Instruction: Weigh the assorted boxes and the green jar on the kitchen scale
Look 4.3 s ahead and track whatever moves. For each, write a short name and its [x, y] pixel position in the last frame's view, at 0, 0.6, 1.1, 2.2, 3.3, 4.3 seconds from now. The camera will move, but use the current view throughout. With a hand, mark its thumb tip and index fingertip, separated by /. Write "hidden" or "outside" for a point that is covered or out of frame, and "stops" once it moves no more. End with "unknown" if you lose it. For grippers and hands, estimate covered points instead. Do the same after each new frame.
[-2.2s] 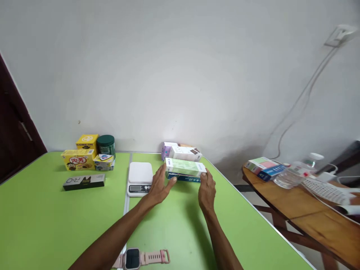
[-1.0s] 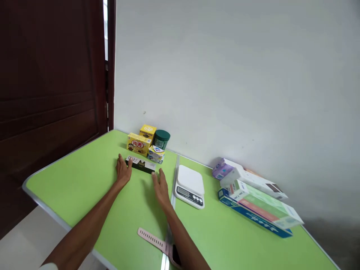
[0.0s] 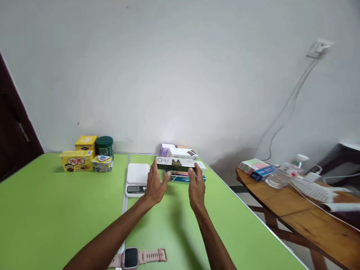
black and white PRO box: [175, 164] [189, 161] stops
small white and yellow soap box: [103, 164] [103, 164] [103, 164] [103, 164] [111, 164] [137, 172]
left hand: [168, 171]/[157, 158] [182, 170]/[171, 154] [123, 195]/[120, 187] [102, 176]/[93, 169] [108, 173]/[102, 164] [120, 175]/[118, 171]
right hand: [191, 168]/[194, 162] [204, 173]/[211, 170] [170, 201]/[170, 196] [120, 181]/[122, 173] [115, 173]/[118, 163] [144, 179]/[151, 166]

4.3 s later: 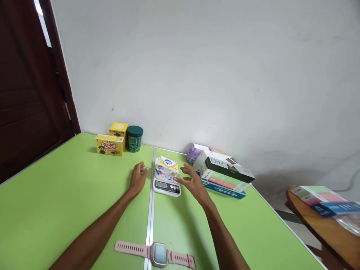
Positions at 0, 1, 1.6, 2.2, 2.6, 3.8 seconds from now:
small white and yellow soap box: [166, 168] [183, 171] [242, 205] [247, 203] stops
long yellow snack box: [110, 145] [110, 145] [110, 145] [110, 145] [110, 145] [140, 154]
left hand: [148, 168]/[145, 162] [175, 181]/[174, 168] [235, 213]/[229, 197] [228, 214]/[220, 187] [120, 160]/[100, 152] [135, 171]/[123, 154]
right hand: [175, 178]/[182, 165] [185, 184]/[188, 171] [248, 216]/[247, 203] [254, 218]/[263, 214] [194, 198]/[194, 194] [152, 170]/[159, 154]

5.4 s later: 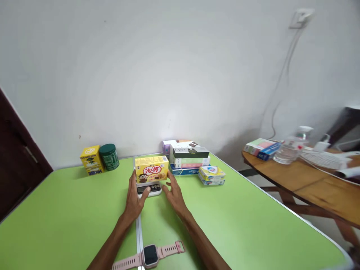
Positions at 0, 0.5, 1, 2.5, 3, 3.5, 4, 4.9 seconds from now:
long yellow snack box: [151, 170] [187, 181] [188, 174] stops
green jar: [109, 157] [109, 157] [109, 157] [112, 155] [109, 166] [124, 168] [146, 161] [145, 164]
left hand: [148, 187]/[136, 170] [187, 207]/[170, 181] [188, 202]/[171, 176] [106, 167]/[87, 167] [112, 173]/[104, 169] [130, 180]/[118, 170] [151, 171]/[140, 163] [126, 187]/[124, 183]
right hand: [164, 185]/[167, 169] [197, 192]/[202, 179] [193, 190]/[197, 178] [109, 164]/[119, 156] [110, 176]/[116, 169] [122, 181]/[129, 169] [143, 172]/[149, 164] [159, 187]/[163, 181]

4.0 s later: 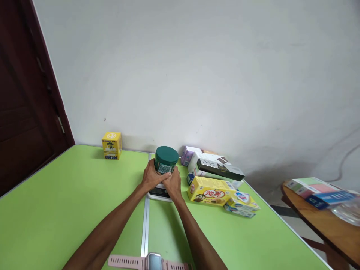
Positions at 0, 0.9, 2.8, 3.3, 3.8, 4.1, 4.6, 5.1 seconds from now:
green jar: [165, 162] [164, 165] [263, 222] [264, 218] [262, 214] stops
yellow cube box: [112, 146] [112, 146] [112, 146] [112, 146] [112, 146] [112, 146] [113, 146] [115, 161]
left hand: [168, 174]/[158, 162] [139, 181]/[137, 177] [257, 246]/[239, 209] unknown
right hand: [160, 172]/[167, 166] [176, 194]/[178, 188] [250, 225]/[271, 222] [262, 235]/[267, 225] unknown

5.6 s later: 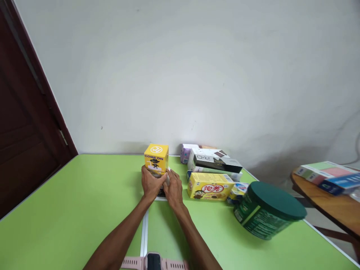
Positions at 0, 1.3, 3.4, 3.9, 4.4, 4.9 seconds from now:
yellow cube box: [156, 160] [232, 207] [232, 207] [232, 207] [231, 203] [226, 219]
left hand: [165, 174]/[150, 168] [136, 180]/[134, 177] [201, 229]/[196, 212] [193, 229]/[190, 215] [232, 229]/[217, 186] [216, 244]/[205, 196]
right hand: [165, 180]/[164, 169] [176, 195]/[177, 188] [243, 253]/[241, 246] [241, 249]/[243, 242] [230, 229]/[234, 214] [219, 242]/[220, 233]

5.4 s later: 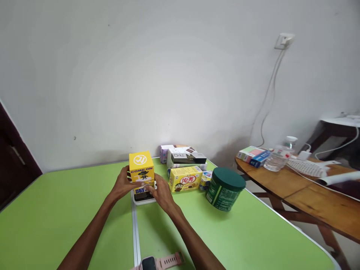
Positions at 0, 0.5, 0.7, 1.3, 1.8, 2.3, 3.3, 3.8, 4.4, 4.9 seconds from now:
green jar: [225, 189] [225, 189] [225, 189] [225, 189] [225, 189] [225, 189] [225, 189] [215, 189] [152, 174] [141, 168]
yellow cube box: [142, 171] [143, 171] [143, 171] [144, 169] [110, 165] [91, 164] stops
right hand: [148, 186]/[147, 176] [152, 193]/[155, 180] [164, 205]/[164, 197] [155, 184]/[152, 170] [124, 184]/[121, 169] [99, 197]/[97, 182] [256, 199]/[243, 194] [249, 193]/[228, 193] [169, 181]/[164, 174] [149, 171]/[148, 165]

